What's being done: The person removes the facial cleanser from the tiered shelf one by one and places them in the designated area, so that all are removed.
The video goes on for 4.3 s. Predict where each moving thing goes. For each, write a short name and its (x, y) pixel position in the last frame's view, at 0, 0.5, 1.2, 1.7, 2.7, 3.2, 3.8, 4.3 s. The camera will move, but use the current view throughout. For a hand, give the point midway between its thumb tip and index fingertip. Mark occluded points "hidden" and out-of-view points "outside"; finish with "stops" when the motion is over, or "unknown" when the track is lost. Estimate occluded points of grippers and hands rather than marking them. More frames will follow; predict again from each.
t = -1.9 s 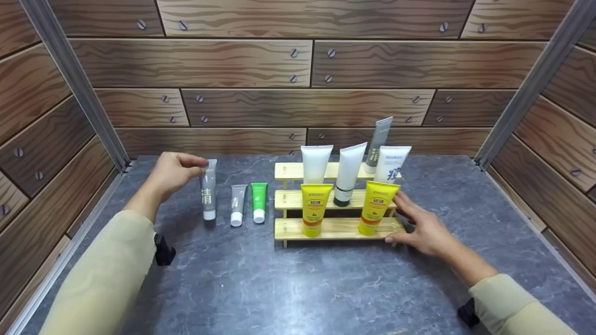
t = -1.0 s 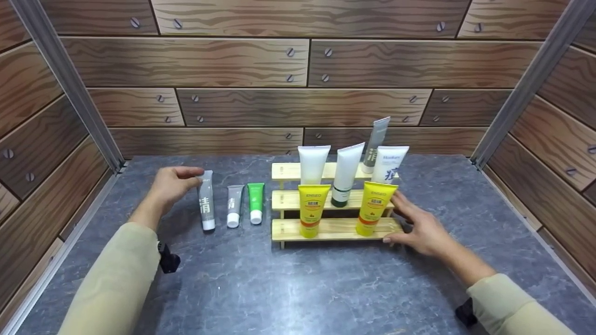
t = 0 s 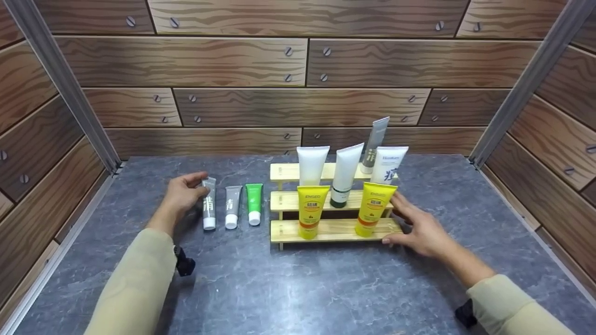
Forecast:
left hand: (219, 186) (221, 192) (224, 199) (225, 199) (213, 191) (211, 174) (244, 144) (311, 125)

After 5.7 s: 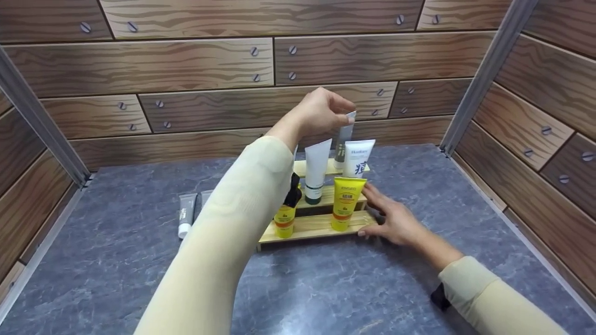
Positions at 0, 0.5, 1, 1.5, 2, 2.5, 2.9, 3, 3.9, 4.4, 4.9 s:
gray tube with white cap: (344, 140) (343, 142) (344, 140) (340, 135) (310, 110) (252, 102) (212, 107) (208, 109) (167, 136) (155, 147) (152, 159)
left hand: (362, 122) (363, 131) (360, 134) (351, 125) (319, 102) (259, 93) (219, 98) (215, 100) (172, 123) (159, 133) (154, 143)

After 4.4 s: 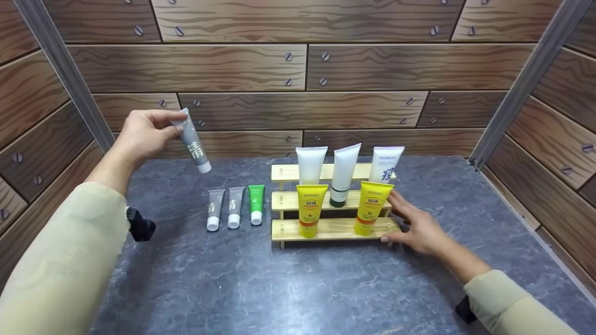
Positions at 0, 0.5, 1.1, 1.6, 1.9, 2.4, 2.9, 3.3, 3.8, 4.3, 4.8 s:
gray tube with white cap: (193, 142) (189, 153) (181, 168) (184, 179) (186, 186) (181, 191) (183, 199) (185, 203) (188, 206) (196, 208) (198, 210)
left hand: (198, 129) (193, 138) (187, 150) (191, 160) (195, 169) (195, 175) (196, 182) (198, 186) (203, 189) (210, 193) (211, 195)

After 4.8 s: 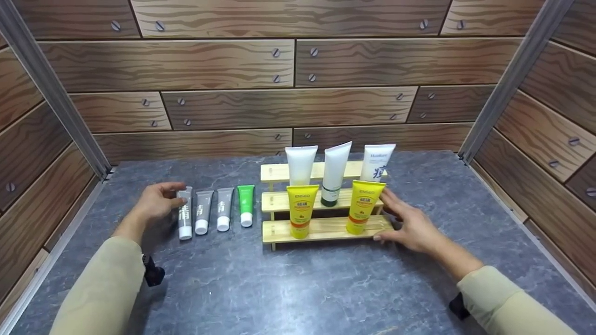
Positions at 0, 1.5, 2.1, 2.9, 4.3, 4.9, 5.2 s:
left hand: (199, 197) (196, 199) (195, 200) (185, 190) (255, 169) (295, 170) (306, 166)

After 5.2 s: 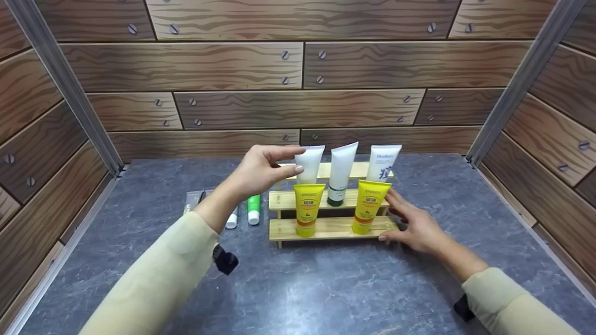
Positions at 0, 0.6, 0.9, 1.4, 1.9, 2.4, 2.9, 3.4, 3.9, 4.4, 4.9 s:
white tube with dark green cap: (307, 173) (308, 173) (308, 172) (308, 171) (303, 169) (273, 164) (237, 158) (205, 160) (186, 165) (174, 175) (159, 186)
left hand: (313, 166) (320, 167) (320, 167) (320, 166) (313, 159) (282, 151) (245, 148) (213, 148) (193, 153) (183, 161) (170, 170)

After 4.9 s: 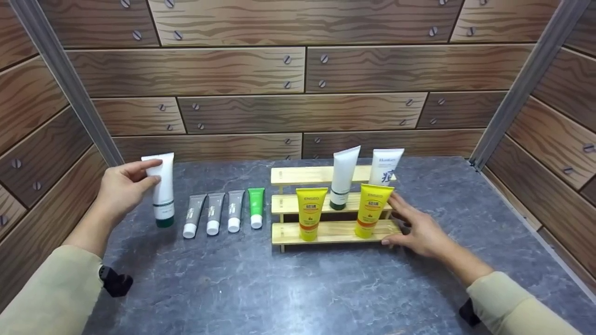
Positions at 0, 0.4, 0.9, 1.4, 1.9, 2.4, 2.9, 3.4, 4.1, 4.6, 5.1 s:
white tube with dark green cap: (162, 190) (156, 199) (155, 208) (160, 211) (163, 213) (168, 218) stops
left hand: (173, 174) (168, 180) (167, 188) (175, 192) (180, 197) (184, 203) (185, 203) (183, 203) (174, 202) (173, 187) (221, 169)

